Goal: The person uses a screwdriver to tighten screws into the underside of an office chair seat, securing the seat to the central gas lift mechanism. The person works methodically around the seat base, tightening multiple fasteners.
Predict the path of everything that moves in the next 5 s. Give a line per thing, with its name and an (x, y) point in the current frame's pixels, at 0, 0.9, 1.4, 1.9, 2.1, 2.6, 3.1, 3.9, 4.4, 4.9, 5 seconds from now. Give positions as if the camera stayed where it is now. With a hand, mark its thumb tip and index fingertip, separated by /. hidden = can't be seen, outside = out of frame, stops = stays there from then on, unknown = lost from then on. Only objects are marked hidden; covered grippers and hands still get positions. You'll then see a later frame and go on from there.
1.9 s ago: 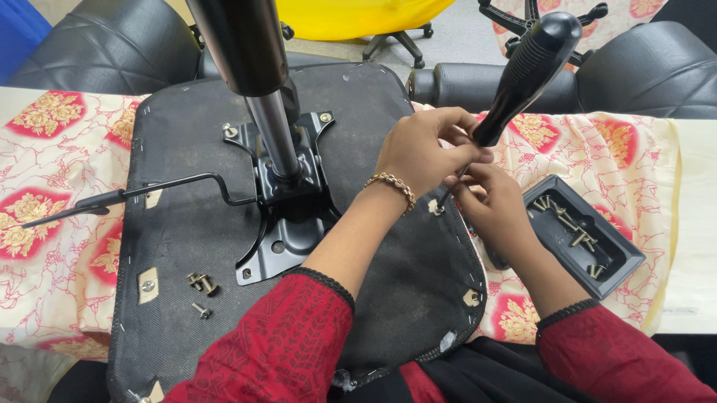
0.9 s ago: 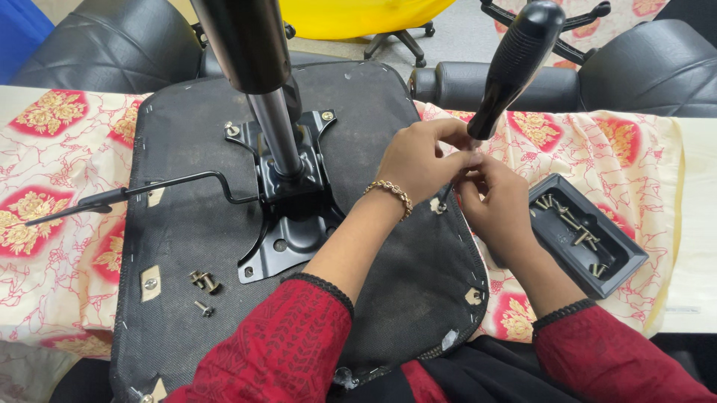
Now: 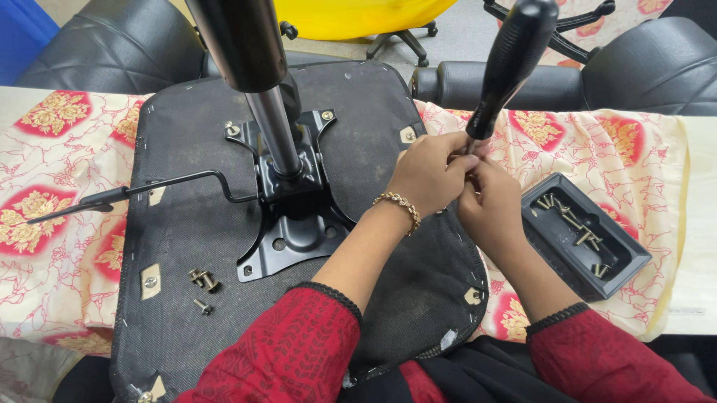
large black-handled screwdriver: (485, 115) (494, 119) (509, 125) (510, 123) (517, 126) (527, 127) (517, 123) (502, 117) stops
left hand: (475, 158)/(483, 147) (492, 161)/(478, 141) (495, 164)/(477, 157) (497, 161)/(489, 152) (501, 164)/(484, 156) (500, 163)/(498, 154) (502, 160)/(492, 145) (502, 153)/(493, 132) (488, 152)/(479, 146) (477, 153)/(485, 140) (479, 150)/(489, 134)
right hand: (465, 178)/(459, 166) (464, 179)/(464, 169) (463, 182)/(470, 171) (470, 184)/(463, 179) (465, 184)/(472, 179) (476, 186)/(471, 181) (481, 180)/(476, 168) (484, 179)/(470, 165) (469, 176)/(469, 162) (466, 182)/(461, 166) (458, 184)/(464, 166)

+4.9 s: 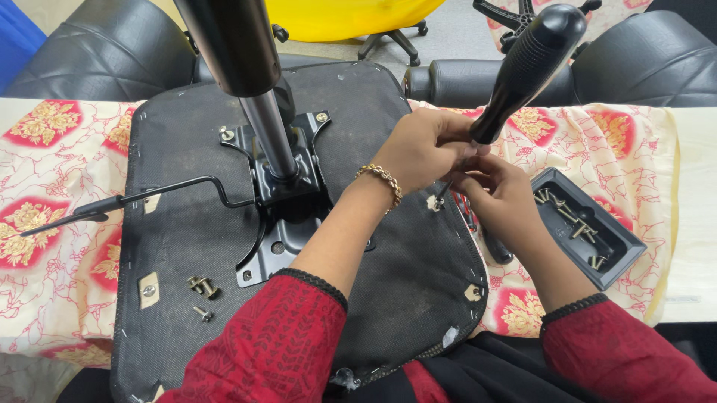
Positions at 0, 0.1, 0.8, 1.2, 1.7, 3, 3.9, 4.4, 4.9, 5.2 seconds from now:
large black-handled screwdriver: (491, 120) (495, 119) (485, 119) (466, 127) (399, 135) (297, 209) (513, 157) (529, 124) (527, 101) (518, 99)
metal screw: (436, 203) (436, 202) (437, 205) (439, 217) hidden (369, 249) (324, 263) stops
left hand: (472, 151)/(479, 138) (473, 148)/(484, 132) (478, 150)/(482, 126) (467, 158)/(462, 149) (428, 159)/(422, 150) (341, 209)/(340, 191) (422, 207)/(412, 177) (404, 235)/(402, 213) stops
right hand: (462, 180)/(456, 164) (454, 183)/(459, 164) (462, 182)/(456, 164) (449, 192)/(443, 183) (437, 233)/(425, 204) (374, 253)/(358, 238) (445, 153)/(444, 156) (445, 134)/(447, 126) (450, 120)/(453, 117) (442, 119)/(446, 118)

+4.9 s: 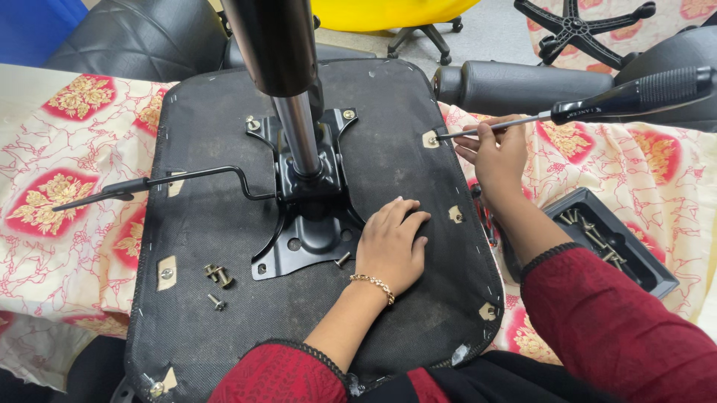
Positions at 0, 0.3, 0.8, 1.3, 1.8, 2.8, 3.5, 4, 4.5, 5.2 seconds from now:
large black-handled screwdriver: (569, 112) (560, 110) (548, 107) (542, 104) (525, 79) (505, 43) (487, 43) (490, 38) (484, 42) (493, 42)
right hand: (484, 126)/(488, 123) (476, 124)/(480, 123) (470, 119)/(476, 126) (466, 117)/(473, 125) (456, 111)/(466, 118) (445, 107)/(456, 106) (443, 107)/(446, 103) (445, 107)/(450, 99) (445, 109)/(451, 98) (445, 101)/(458, 94)

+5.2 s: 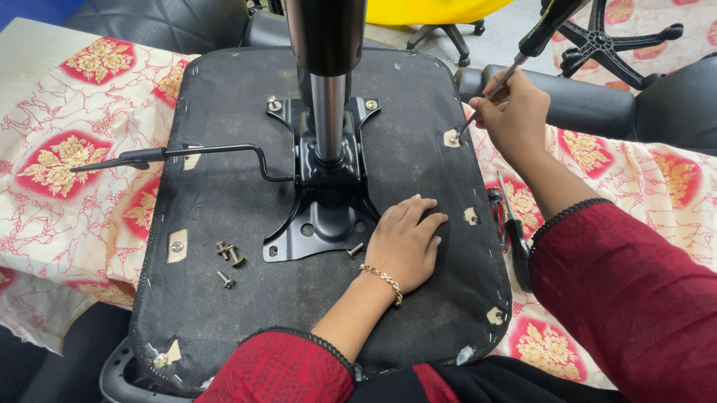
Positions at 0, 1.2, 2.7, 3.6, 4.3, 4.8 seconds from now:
large black-handled screwdriver: (533, 43) (525, 37) (530, 42) (508, 49) (504, 52) (499, 52)
left hand: (436, 239)/(442, 217) (436, 241)/(441, 219) (453, 122)/(461, 113) (496, 85)/(495, 64) (492, 82)/(489, 71) (496, 87)/(480, 81)

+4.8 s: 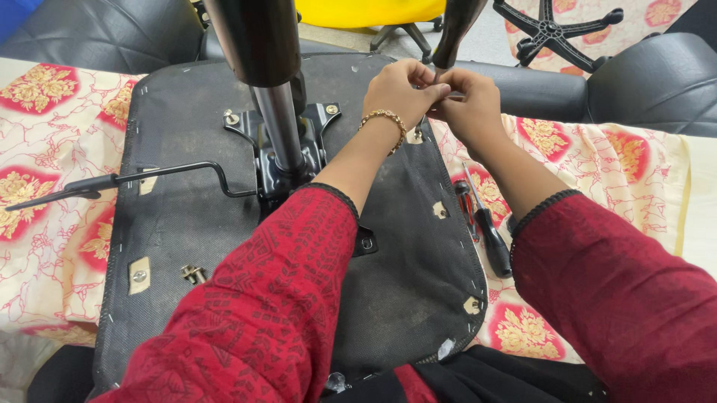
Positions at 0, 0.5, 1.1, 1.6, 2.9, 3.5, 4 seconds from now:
large black-handled screwdriver: (445, 54) (466, 36) (481, 39) (477, 38) (460, 36) (474, 32) (468, 32)
left hand: (445, 90)/(430, 84) (424, 102)/(431, 84) (412, 114)/(420, 99) (398, 121)/(411, 105) (375, 162)/(380, 145) (374, 168)/(380, 153) (373, 170)/(380, 154)
right hand: (432, 95)/(433, 91) (442, 85)/(437, 81) (443, 93)/(443, 81) (439, 93)/(445, 82) (432, 89)/(432, 79) stops

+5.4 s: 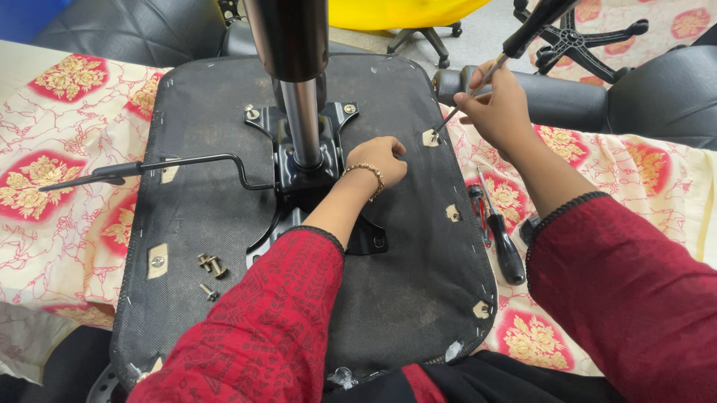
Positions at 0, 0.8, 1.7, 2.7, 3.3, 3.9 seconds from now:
large black-handled screwdriver: (516, 44) (486, 43) (476, 35) (523, 44) (526, 46) (522, 38)
metal screw: (434, 137) (437, 134) (437, 135) (444, 131) (447, 131) (455, 132)
left hand: (397, 166)/(399, 153) (405, 169)/(402, 154) (406, 170)/(404, 158) (433, 126)/(452, 75) (414, 127)/(411, 121) (421, 136)/(415, 133)
right hand: (461, 99)/(477, 86) (447, 91)/(460, 81) (444, 97)/(454, 86) (471, 100)/(472, 92) (472, 100)/(475, 93) (477, 97)/(480, 87)

